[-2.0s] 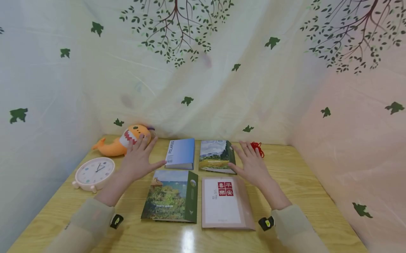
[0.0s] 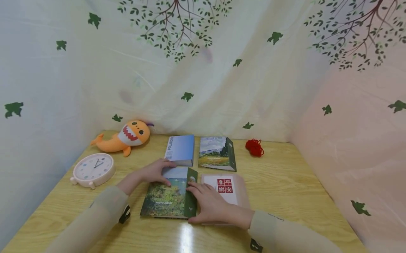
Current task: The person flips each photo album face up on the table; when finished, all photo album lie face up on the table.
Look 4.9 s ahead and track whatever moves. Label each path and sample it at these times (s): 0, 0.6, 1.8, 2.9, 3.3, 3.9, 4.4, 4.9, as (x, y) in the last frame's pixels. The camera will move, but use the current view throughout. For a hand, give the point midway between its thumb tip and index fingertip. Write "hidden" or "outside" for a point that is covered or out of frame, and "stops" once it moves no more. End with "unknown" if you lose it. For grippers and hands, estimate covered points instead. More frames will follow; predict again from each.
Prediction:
green garden painting photo album: (170, 193) (172, 192) (181, 174) (174, 179) (172, 179) (169, 183) (167, 188) (167, 193)
left hand: (175, 176) (175, 175) (180, 153) (169, 150) (164, 150) (160, 157) (159, 166) (159, 174)
right hand: (187, 204) (190, 201) (186, 187) (170, 190) (173, 192) (179, 199) (181, 202) (183, 207)

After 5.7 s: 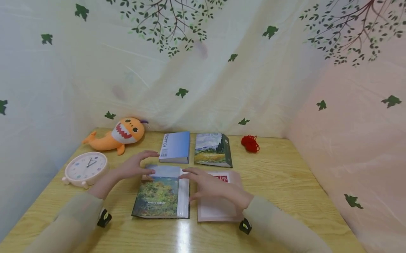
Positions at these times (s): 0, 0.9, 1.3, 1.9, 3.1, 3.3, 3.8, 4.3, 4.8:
left hand: (159, 163) (177, 148) (177, 151) (177, 151) (177, 139) (177, 137) (176, 135) (172, 138) (166, 141)
right hand: (184, 189) (188, 152) (187, 151) (187, 150) (182, 142) (182, 141) (179, 140) (179, 151) (177, 155)

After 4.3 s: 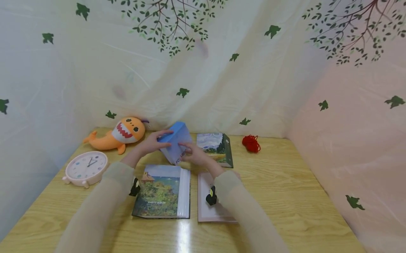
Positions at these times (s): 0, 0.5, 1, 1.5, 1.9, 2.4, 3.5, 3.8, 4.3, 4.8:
left hand: (173, 138) (167, 141) (162, 144) (162, 148) (161, 148) (173, 143) (207, 148) (208, 153) stops
right hand: (180, 150) (178, 154) (179, 155) (180, 156) (181, 156) (192, 147) (228, 156) (227, 158) (228, 155) (228, 151)

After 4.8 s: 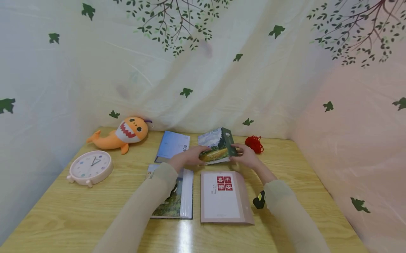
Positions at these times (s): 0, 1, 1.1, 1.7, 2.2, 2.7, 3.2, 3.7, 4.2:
wheat field painting photo album: (217, 146) (215, 143) (214, 142) (210, 140) (206, 139) (195, 137) (193, 136) (200, 136) (204, 138)
left hand: (210, 156) (219, 143) (219, 142) (215, 137) (211, 133) (201, 130) (196, 129) (197, 127) (199, 130)
right hand: (231, 152) (229, 142) (228, 141) (221, 140) (214, 141) (201, 141) (199, 142) (204, 138) (213, 139)

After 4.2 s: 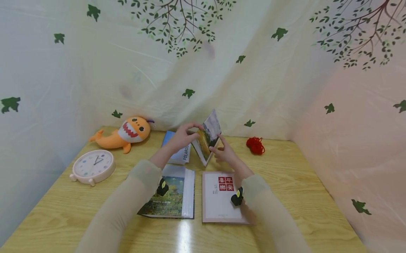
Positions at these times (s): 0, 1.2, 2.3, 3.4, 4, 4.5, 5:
wheat field painting photo album: (207, 139) (214, 143) (214, 149) stops
left hand: (202, 131) (205, 143) (205, 151) (212, 168) (216, 197) (217, 205) (217, 206)
right hand: (215, 140) (223, 146) (222, 152) (229, 159) (233, 176) (235, 178) (233, 173)

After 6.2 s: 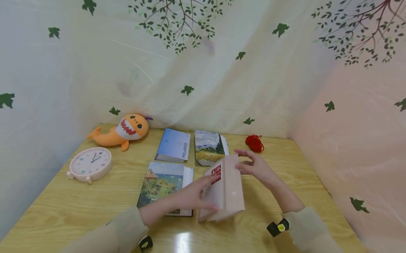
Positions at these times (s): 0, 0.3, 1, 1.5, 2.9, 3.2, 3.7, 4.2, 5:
pink photo album with red Chinese characters: (223, 188) (218, 186) (209, 183) (199, 182) (199, 178) (201, 177) (207, 174) (216, 176) (220, 189)
left hand: (220, 190) (217, 183) (205, 171) (199, 167) (198, 162) (195, 160) (199, 160) (205, 164) (205, 178)
right hand: (235, 158) (232, 155) (215, 166) (206, 173) (203, 170) (208, 168) (217, 165) (227, 167) (229, 178)

